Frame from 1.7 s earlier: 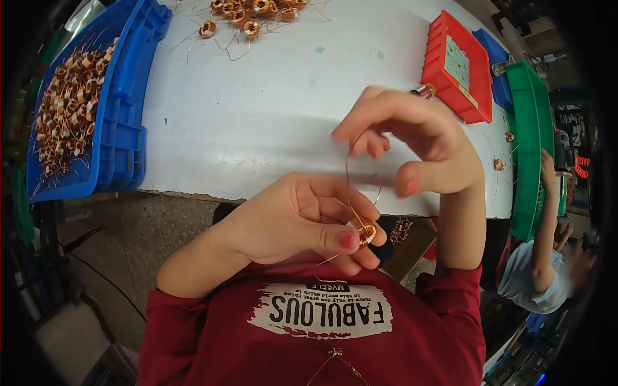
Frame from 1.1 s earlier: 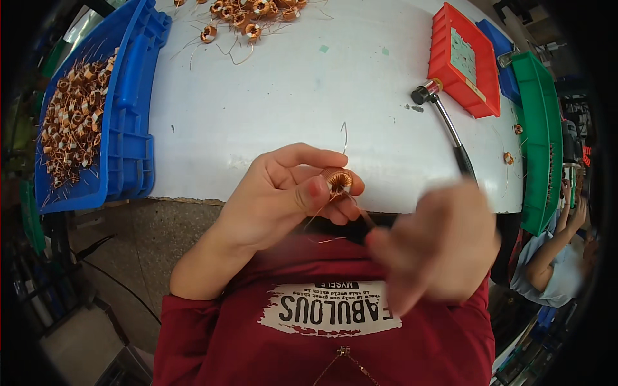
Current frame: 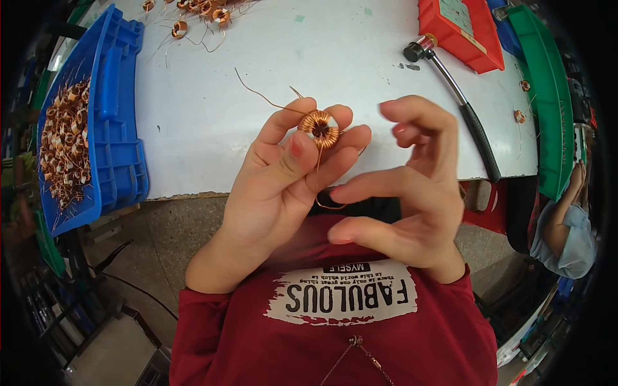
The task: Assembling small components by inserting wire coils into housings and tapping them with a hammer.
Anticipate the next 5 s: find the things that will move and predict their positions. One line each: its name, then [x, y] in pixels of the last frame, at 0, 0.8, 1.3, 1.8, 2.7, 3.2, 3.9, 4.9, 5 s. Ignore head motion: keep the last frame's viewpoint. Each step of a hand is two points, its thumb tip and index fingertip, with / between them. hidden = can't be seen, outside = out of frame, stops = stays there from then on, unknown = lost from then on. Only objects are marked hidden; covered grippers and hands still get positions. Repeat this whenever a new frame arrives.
copper wire coil: [319, 130] [322, 136] [347, 162] [350, 182] [347, 156] [354, 164] [344, 146] [370, 165] [361, 197]
left hand: [291, 141]/[311, 99] [312, 152]/[314, 108] [359, 182]/[347, 145] [358, 204]/[332, 173] [362, 172]/[309, 159] [370, 174]/[341, 162] [355, 150]/[326, 126] [375, 189]/[376, 175] [368, 210]/[368, 201]
right hand: [330, 228]/[346, 194] [359, 214]/[361, 245] [436, 142]/[391, 145] [396, 111]/[377, 153] [384, 193]/[377, 179] [384, 208]/[383, 203] [402, 177]/[400, 155] [426, 107]/[403, 141] [508, 55]/[512, 73]

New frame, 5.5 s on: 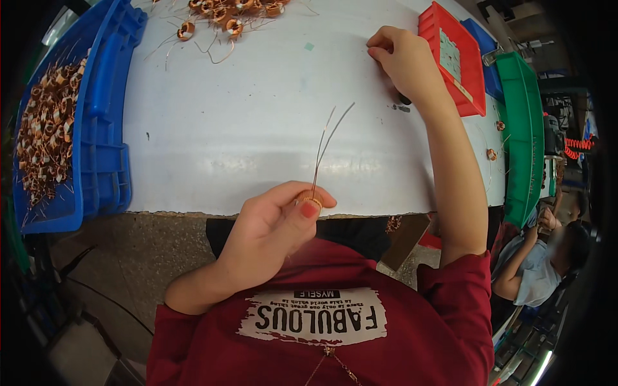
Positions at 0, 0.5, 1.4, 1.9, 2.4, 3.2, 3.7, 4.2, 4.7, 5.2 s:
copper wire coil: [309, 202] [316, 192] [332, 190] [332, 199] [291, 199] hidden hidden hidden hidden hidden
copper wire coil: hidden hidden hidden hidden hidden hidden hidden outside [375, 223] [362, 236]
small pale green spacer: [368, 49] [361, 83] [333, 194] [336, 205] [309, 207] hidden hidden hidden hidden hidden
left hand: [316, 206]/[331, 206] [313, 204]/[336, 189] [332, 205]/[349, 190] [338, 216]/[356, 191] [300, 213]/[321, 194] outside [236, 11]/[247, 7] outside [364, 224]/[385, 200] [356, 249]/[373, 220]
right hand: [378, 52]/[375, 46] [372, 109]/[375, 95] [350, 204]/[344, 197] [386, 197]/[386, 181] [389, 190]/[383, 181] [374, 191]/[370, 182] [379, 193]/[374, 185] [377, 194]/[374, 190] [388, 186]/[385, 170] [378, 227]/[382, 209]

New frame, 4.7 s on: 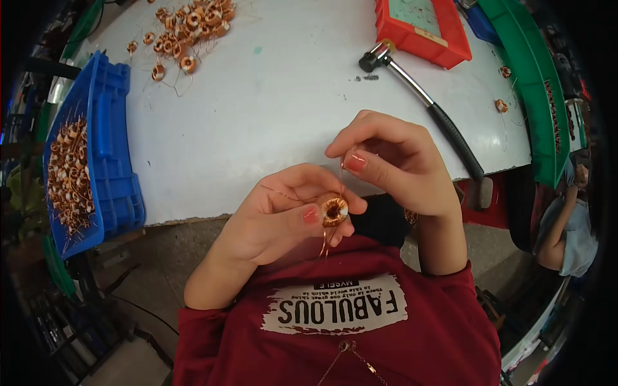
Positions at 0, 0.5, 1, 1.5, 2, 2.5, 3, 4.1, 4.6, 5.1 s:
copper wire coil: [333, 209] [330, 224] [328, 243] [278, 182] [289, 179] [289, 192] [323, 219] [330, 237] [241, 115] [229, 143]
left hand: [313, 212]/[339, 183] [326, 238]/[345, 206] [310, 256]/[335, 223] [263, 194]/[280, 153] [278, 192]/[287, 153] [261, 202]/[290, 164] [329, 228]/[313, 180] [338, 247]/[301, 227] [238, 120]/[235, 95] [222, 142]/[236, 112]
right hand: [349, 167]/[337, 151] [344, 213]/[348, 193] [316, 171]/[326, 188] [330, 217]/[333, 227] [303, 266]/[293, 269] [315, 251]/[314, 244] [333, 120]/[322, 143] [334, 177]/[347, 180] [277, 189]/[258, 177] [320, 175]/[300, 174]

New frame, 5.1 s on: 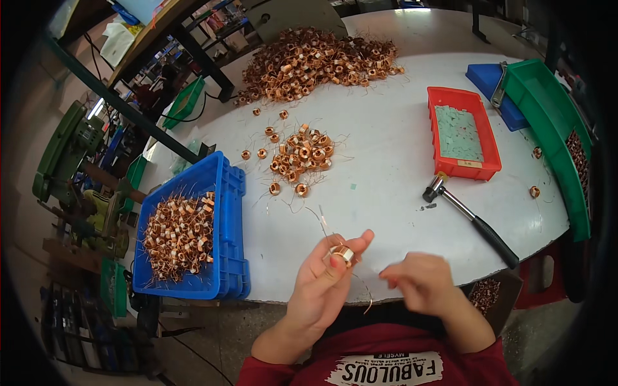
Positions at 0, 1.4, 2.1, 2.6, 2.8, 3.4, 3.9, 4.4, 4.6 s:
copper wire coil: [342, 256] [381, 269] [354, 280] [360, 278] [360, 275] [368, 278] [371, 278] stops
small pale green spacer: [353, 186] [353, 186] hidden hidden hidden hidden [359, 280] stops
left hand: [339, 255]/[347, 238] [381, 272]/[389, 273] [356, 282]/[371, 280] [356, 279]/[376, 276] [356, 280]/[375, 274] [363, 286]/[380, 284] [367, 288]/[379, 293] [371, 295]/[381, 286] [369, 296]/[377, 287]
right hand: [392, 278]/[379, 277] [392, 223]/[388, 232] [359, 186]/[362, 182] [370, 187]/[372, 183] [373, 188]/[372, 185] [385, 283]/[376, 279] [386, 282]/[370, 280] stops

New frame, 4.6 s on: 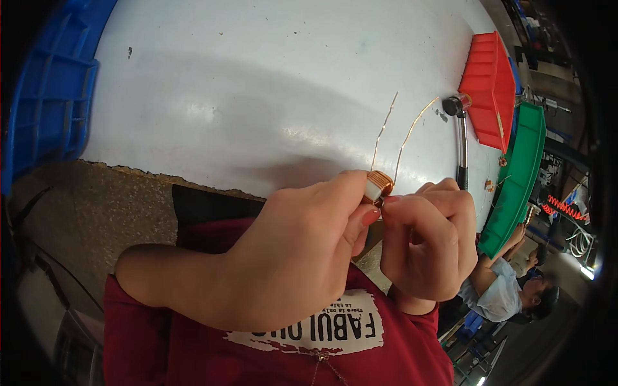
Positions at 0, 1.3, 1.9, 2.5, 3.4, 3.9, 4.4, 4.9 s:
copper wire coil: [378, 186] [333, 253] [321, 206] [338, 199] [340, 190] stops
black-handled hammer: [463, 154] [475, 159] [477, 201] [460, 241] [436, 217] [437, 216] [452, 220] [457, 215]
small pale green spacer: [380, 200] [321, 273] [310, 224] [331, 214] hidden hidden [339, 202] [337, 202]
left hand: [360, 215]/[379, 203] [318, 268]/[327, 283] [317, 216]/[318, 238] [332, 211]/[340, 231] [341, 207]/[352, 226] stops
right hand: [388, 202]/[392, 204] [462, 197]/[480, 184] [443, 255]/[429, 226] [420, 263]/[424, 246] [435, 265]/[434, 251] [436, 263]/[434, 251] [437, 258]/[431, 253] [436, 255]/[434, 246]

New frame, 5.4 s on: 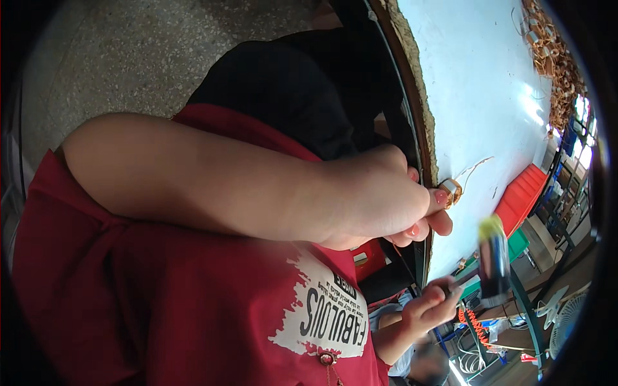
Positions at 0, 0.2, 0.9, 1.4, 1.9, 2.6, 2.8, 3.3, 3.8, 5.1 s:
copper wire coil: [450, 192] [449, 186] [447, 241] hidden hidden hidden hidden hidden hidden hidden
copper wire coil: hidden hidden hidden hidden hidden hidden hidden [514, 267] [465, 280] [490, 222]
black-handled hammer: [467, 284] [452, 263] [470, 228] [477, 231] stops
left hand: [439, 202]/[436, 225] [437, 199]/[436, 217] [436, 252]/[448, 237] unknown
right hand: [436, 281]/[437, 276] [438, 277]/[443, 273] [465, 250]/[472, 253] [452, 234]/[460, 235] [449, 231]/[457, 229] [446, 230]/[457, 230] [447, 231]/[458, 231] [469, 254]/[486, 246] [489, 270]/[509, 265] [441, 318]/[484, 271]

